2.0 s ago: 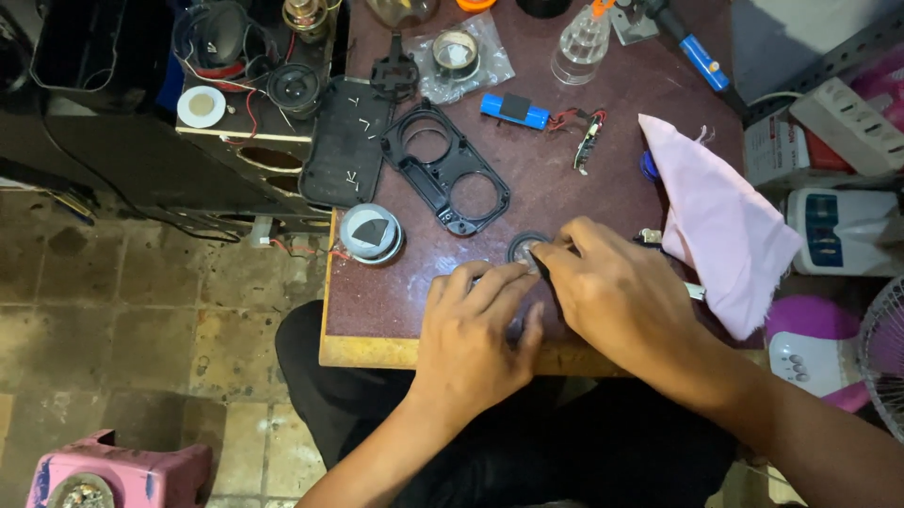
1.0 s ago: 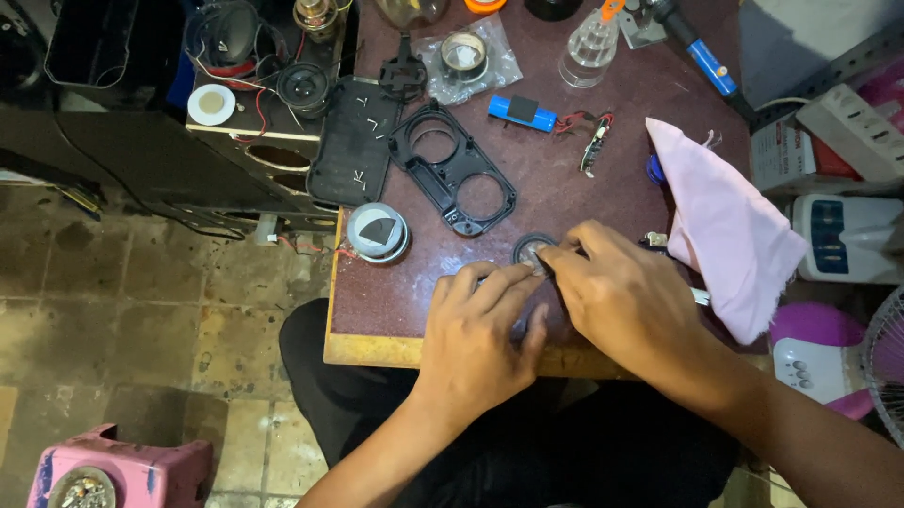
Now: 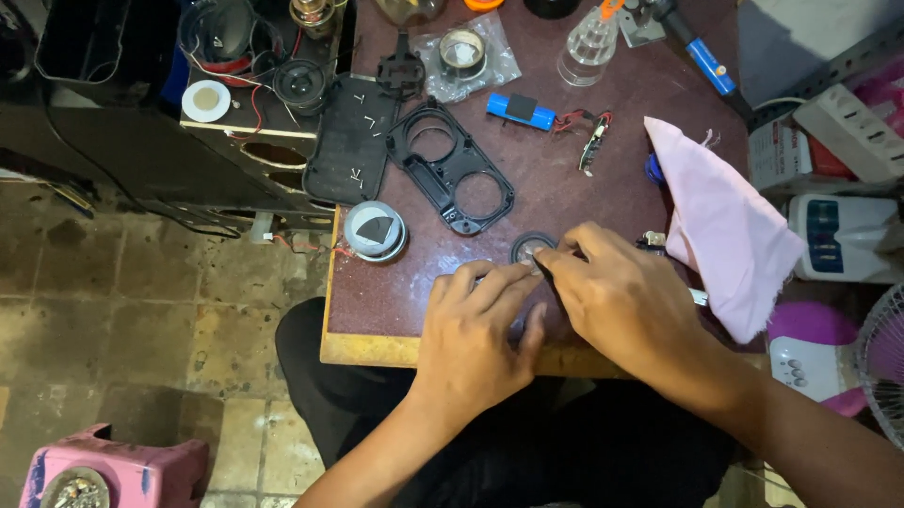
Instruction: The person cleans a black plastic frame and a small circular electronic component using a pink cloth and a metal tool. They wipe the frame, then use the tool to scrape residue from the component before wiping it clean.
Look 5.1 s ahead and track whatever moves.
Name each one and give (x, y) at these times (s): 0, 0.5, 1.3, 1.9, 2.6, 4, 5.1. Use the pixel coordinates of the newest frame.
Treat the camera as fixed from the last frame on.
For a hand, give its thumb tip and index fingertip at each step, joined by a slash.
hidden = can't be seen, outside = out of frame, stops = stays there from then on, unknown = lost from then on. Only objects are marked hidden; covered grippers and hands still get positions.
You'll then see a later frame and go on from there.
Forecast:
right hand: (551, 260)/(535, 253) (557, 260)/(531, 248) (556, 266)/(537, 256) (555, 257)/(532, 253) (556, 258)/(534, 257) (554, 255)/(541, 251) (569, 260)/(555, 256)

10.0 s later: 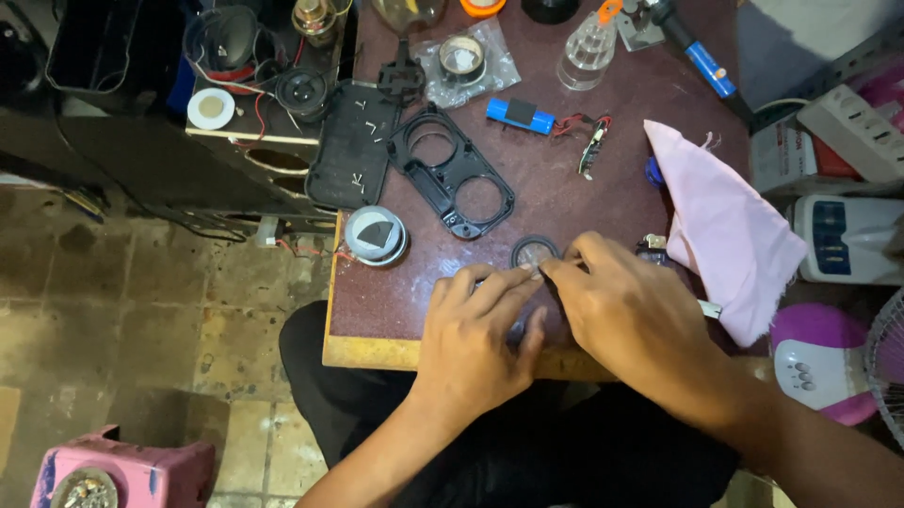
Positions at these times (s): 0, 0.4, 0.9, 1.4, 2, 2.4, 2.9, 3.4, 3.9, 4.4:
small round black-rimmed disc: (534, 258) (536, 257) (535, 258) (535, 258) (534, 258) (537, 257) (543, 261) (551, 291) stops
metal utility knife: (631, 288) (630, 285) (624, 280) (627, 281) (628, 280) (641, 262) (704, 291) (689, 299) (643, 331) (637, 317)
left hand: (541, 312)/(539, 279) (543, 311)/(538, 278) (541, 313)/(539, 279) (541, 313)/(537, 278) (542, 313)/(540, 278) (523, 311)/(542, 277) (515, 288)/(552, 227) (543, 327)/(551, 305) (552, 337)/(551, 304) (551, 336)/(548, 306)
right hand: (565, 277)/(550, 272) (566, 267)/(553, 274) (554, 266)/(541, 262) (559, 264)/(547, 265) (552, 261)/(546, 261) (585, 252)/(570, 240) (672, 265)/(646, 243) (643, 297)/(614, 266) (579, 325)/(568, 298) (579, 300)/(558, 283)

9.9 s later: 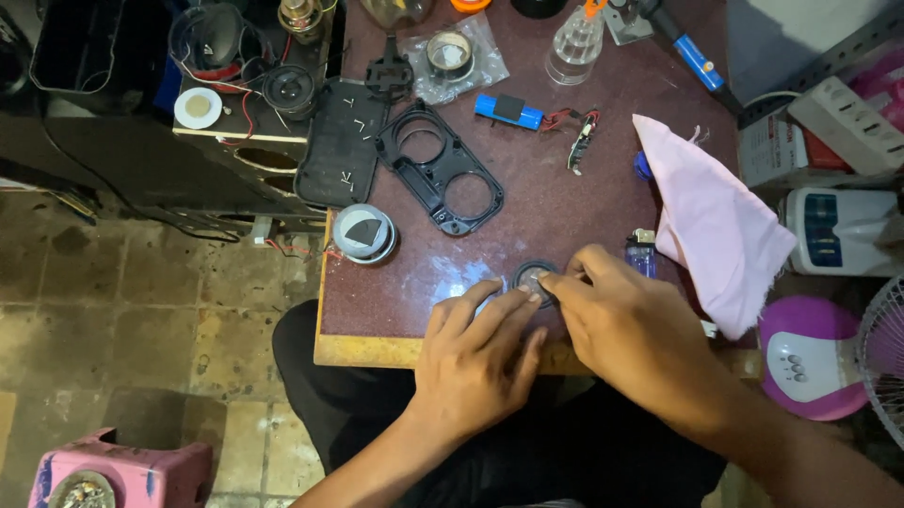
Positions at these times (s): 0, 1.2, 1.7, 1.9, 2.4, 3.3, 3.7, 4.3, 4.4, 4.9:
left hand: (542, 332)/(535, 299) (540, 333)/(538, 298) (540, 332)/(537, 304) (539, 330)/(539, 301) (533, 333)/(531, 291) (533, 299)/(528, 259) (530, 301)/(527, 260) (530, 299)/(526, 265) (530, 299)/(526, 262) (531, 299)/(529, 254)
right hand: (562, 293)/(540, 276) (563, 293)/(538, 278) (570, 311)/(550, 298) (562, 297)/(537, 286) (566, 295)/(535, 281) (573, 306)/(557, 294) (568, 304)/(549, 283) (567, 293)/(547, 272) (566, 296)/(554, 279) (577, 286)/(561, 271)

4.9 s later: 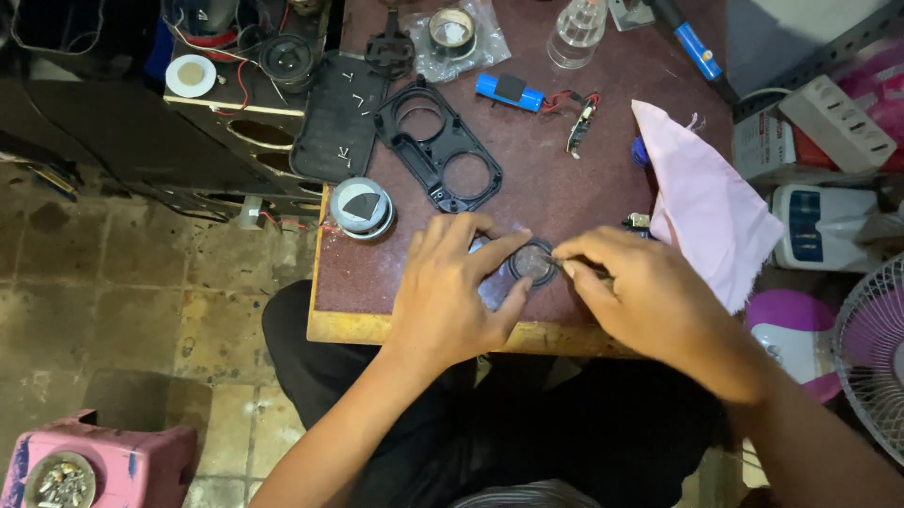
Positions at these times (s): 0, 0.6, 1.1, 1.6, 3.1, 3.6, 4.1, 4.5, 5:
small round black-rimmed disc: (531, 261) (531, 265) (531, 265) (531, 265) (473, 252) (491, 269) (483, 265) (501, 244) (534, 270)
metal utility knife: (629, 279) (627, 254) (635, 250) (631, 258) (566, 236) (575, 235) (583, 249) stops
pink cloth: (709, 209) (709, 209) (709, 209) (709, 209) (709, 209) (709, 209) (687, 201) (716, 195) (621, 236)
left hand: (528, 279)/(528, 233) (527, 284)/(533, 240) (529, 282)/(533, 238) (529, 285)/(531, 238) (453, 255)/(467, 272) (483, 273)/(488, 276) (464, 255)/(463, 258) (477, 231)/(482, 231) (516, 252)/(516, 263)
right hand: (573, 268)/(557, 253) (559, 264)/(561, 255) (561, 259)/(568, 260) (559, 267)/(568, 277) (569, 216)/(571, 201) (580, 224)/(584, 207) (665, 204)/(708, 174) (757, 179)/(751, 178) (672, 219)/(680, 232)

